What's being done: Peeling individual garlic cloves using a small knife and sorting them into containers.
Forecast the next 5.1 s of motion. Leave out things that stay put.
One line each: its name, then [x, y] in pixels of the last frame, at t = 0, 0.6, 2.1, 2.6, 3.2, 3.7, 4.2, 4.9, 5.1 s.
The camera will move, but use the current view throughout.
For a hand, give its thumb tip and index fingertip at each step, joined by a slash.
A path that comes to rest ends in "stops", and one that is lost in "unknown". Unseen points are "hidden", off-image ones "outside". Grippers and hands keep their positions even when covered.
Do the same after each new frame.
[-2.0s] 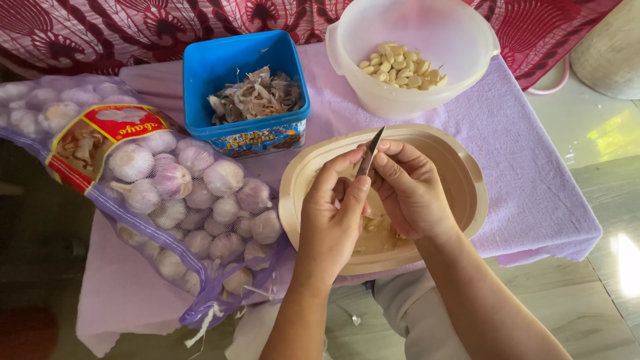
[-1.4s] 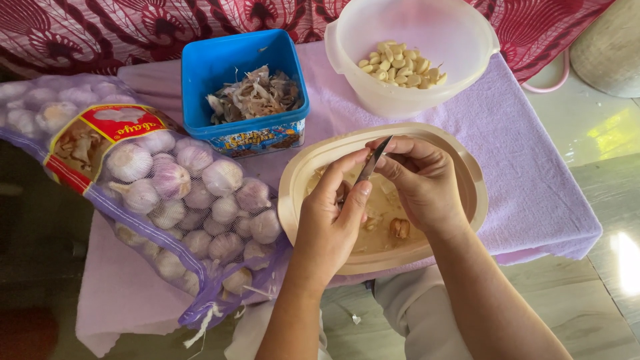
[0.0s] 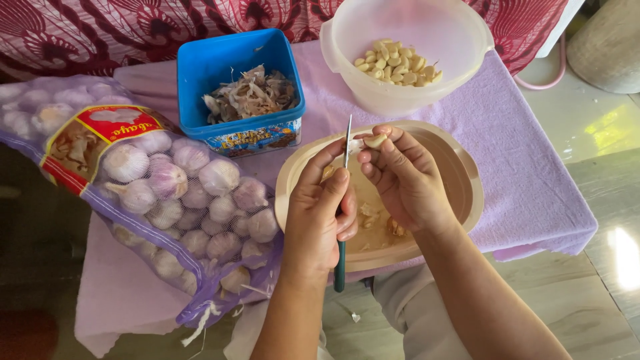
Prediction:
small knife with green handle: [346, 165] [339, 164] [279, 126] [284, 134] [309, 143] [361, 181] [363, 173] [362, 172] [358, 169]
small garlic clove: [375, 141] [373, 143] [381, 137] [422, 43] hidden hidden hidden hidden hidden
plump garlic clove: hidden hidden [323, 172] [323, 172] [339, 162] [357, 152] [365, 158] [362, 157] [359, 156]
left hand: [345, 171]/[344, 138] [339, 168]/[337, 137] [280, 137]/[267, 123] [288, 140]/[269, 113] [311, 157]/[302, 128] [359, 193]/[352, 147] [361, 187]/[364, 150] [360, 185]/[361, 160] [358, 180]/[358, 156]
right hand: [387, 144]/[375, 133] [387, 147]/[376, 132] [378, 140]/[378, 130] [356, 122]/[351, 105] [335, 194]/[325, 179] [369, 149]/[348, 139] [377, 154]/[356, 143] [372, 154]/[355, 145] [372, 158]/[356, 143]

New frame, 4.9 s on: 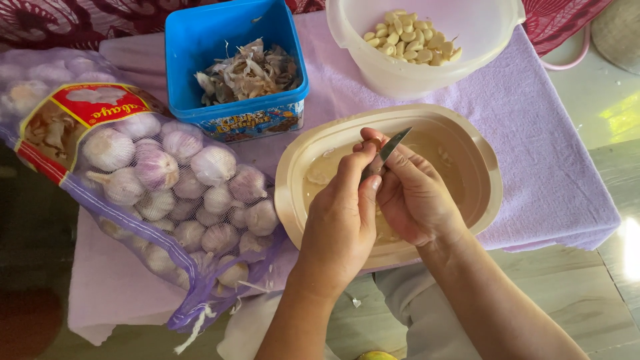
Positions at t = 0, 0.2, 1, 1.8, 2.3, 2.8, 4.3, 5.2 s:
small knife with green handle: [375, 166] [370, 163] [361, 166] [375, 167] [374, 166] [357, 157] [365, 163] [403, 184]
plump garlic clove: [374, 148] [371, 147] [372, 165] [386, 137] [388, 148] [384, 152] [378, 146] [394, 143]
left hand: [372, 180]/[373, 152] [370, 175]/[371, 148] [357, 180]/[365, 164] [376, 181]/[378, 146] [373, 179]/[381, 156] [357, 171]/[362, 146] [364, 172]/[368, 144] [401, 195]/[411, 162]
right hand: [385, 145]/[366, 133] [386, 149]/[367, 132] [376, 168]/[365, 139] [393, 153]/[387, 124] [395, 156]/[391, 127] [391, 160]/[389, 126] [387, 146]/[385, 134] [413, 140]/[393, 127]

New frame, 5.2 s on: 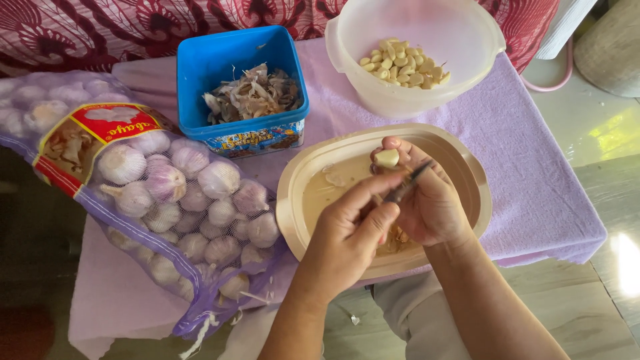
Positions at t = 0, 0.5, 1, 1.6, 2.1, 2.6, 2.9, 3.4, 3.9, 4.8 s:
small knife with green handle: [395, 195] [365, 176] [377, 180] [377, 176] [348, 164] [349, 170] [343, 182] [345, 190] [357, 204] [323, 180]
plump garlic clove: [387, 158] [390, 153] [388, 159] [388, 156] [385, 155] [412, 136] [437, 113] hidden hidden hidden
brown-skinned garlic clove: [400, 235] [400, 235] [400, 235] [400, 235] [400, 235] [400, 235] [400, 235] [400, 235] [381, 221] [339, 188]
left hand: [393, 205]/[402, 175] [367, 189]/[373, 158] [378, 196]/[380, 153] [378, 190]/[380, 155] [350, 175]/[351, 145] [347, 182]/[350, 151] [339, 195]/[340, 175] [341, 203]/[336, 184] [347, 212]/[347, 203] [346, 189]/[338, 184]
right hand: [404, 155]/[386, 144] [397, 163]/[396, 140] [397, 165]/[395, 143] [395, 163]/[392, 145] [393, 161]/[388, 140] [419, 142]/[416, 123] [441, 120]/[447, 100] [402, 177]/[393, 160] [404, 221]/[399, 212] [340, 194]/[339, 181]

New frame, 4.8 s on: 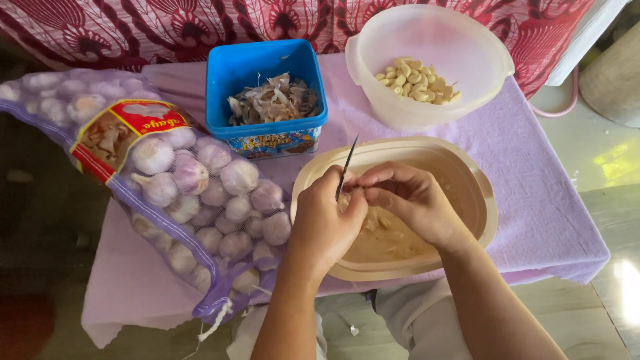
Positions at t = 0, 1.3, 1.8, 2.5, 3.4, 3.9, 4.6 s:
small knife with green handle: [341, 182] [354, 185] [381, 186] [380, 178] [384, 170] [343, 157] [402, 180]
brown-skinned garlic clove: [356, 190] [386, 194] [389, 171] [386, 169] [389, 169] [397, 164] [394, 159]
left hand: [362, 191]/[355, 187] [350, 200]/[348, 183] [380, 193]/[377, 160] [383, 184]/[383, 160] [382, 181]/[386, 161] [342, 170]/[340, 148] [397, 197]/[398, 160]
right hand: [356, 195]/[355, 183] [387, 205]/[381, 191] [389, 169]/[386, 163] [386, 169]/[381, 163] [398, 170]/[392, 158] [412, 167]/[400, 151] [410, 162]/[404, 154]

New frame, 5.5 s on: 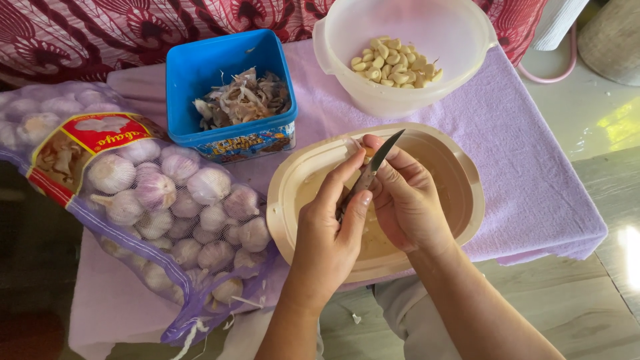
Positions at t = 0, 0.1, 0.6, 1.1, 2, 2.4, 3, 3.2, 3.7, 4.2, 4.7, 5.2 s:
small knife with green handle: [367, 174] [368, 174] [369, 171] [374, 177] [373, 171] [369, 170] [365, 173] [360, 168] [358, 179] [353, 176] stops
brown-skinned garlic clove: [368, 155] [370, 153] [367, 154] [375, 151] [375, 154] [371, 154] [373, 159] [373, 162] [368, 160] [365, 162] [366, 158] [395, 152]
left hand: [366, 194]/[363, 151] [367, 194]/[365, 153] [368, 184]/[366, 151] [370, 189]/[369, 146] [371, 181]/[371, 148] [366, 180]/[366, 153] [365, 188]/[370, 164] [360, 184]/[363, 157] [355, 197]/[336, 147] [351, 187]/[356, 151] [350, 188]/[356, 156] [344, 193]/[344, 160]
right hand: [379, 165]/[368, 140] [380, 164]/[370, 142] [377, 163]/[371, 145] [384, 159]/[375, 142] [381, 160]/[373, 142] [377, 163]/[370, 146] [378, 167]/[371, 144] [373, 173]/[372, 139] [365, 173]/[371, 147] [363, 173]/[364, 151] [366, 160]/[356, 146] [405, 147]/[386, 142]

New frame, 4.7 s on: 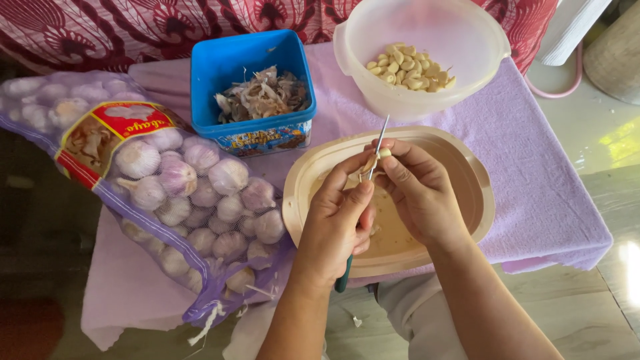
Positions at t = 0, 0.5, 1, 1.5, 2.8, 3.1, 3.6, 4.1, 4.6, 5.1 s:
small knife with green handle: [372, 170] [368, 171] [374, 165] [353, 174] [349, 163] [367, 171] [385, 172] [378, 169] [369, 171] [364, 168]
brown-skinned garlic clove: [384, 153] [411, 149] [401, 157] hidden hidden hidden hidden hidden hidden hidden
slim garlic clove: hidden hidden hidden [346, 240] [368, 146] [369, 149] [390, 150] [379, 152] [385, 155] [388, 149]
papery garlic skin: [361, 175] [361, 169] [368, 183] [341, 176] [333, 171] [352, 177] [372, 180] [366, 178] [353, 176] [347, 177]
left hand: [370, 180]/[376, 150] [363, 185]/[362, 155] [372, 185]/[376, 152] [348, 189]/[347, 164] [347, 181]/[336, 144] [364, 187]/[361, 150] [377, 188]/[383, 149] [375, 180]/[379, 156] [366, 177]/[375, 160] [363, 182]/[357, 152]
right hand: [385, 155]/[374, 142] [420, 146]/[402, 140] [409, 152]/[390, 152] [425, 62]/[433, 67] [379, 149]/[372, 135] [382, 152]/[368, 138] [391, 154]/[377, 140] [388, 157]/[374, 142] [374, 170]/[377, 140] [387, 159]/[379, 138]

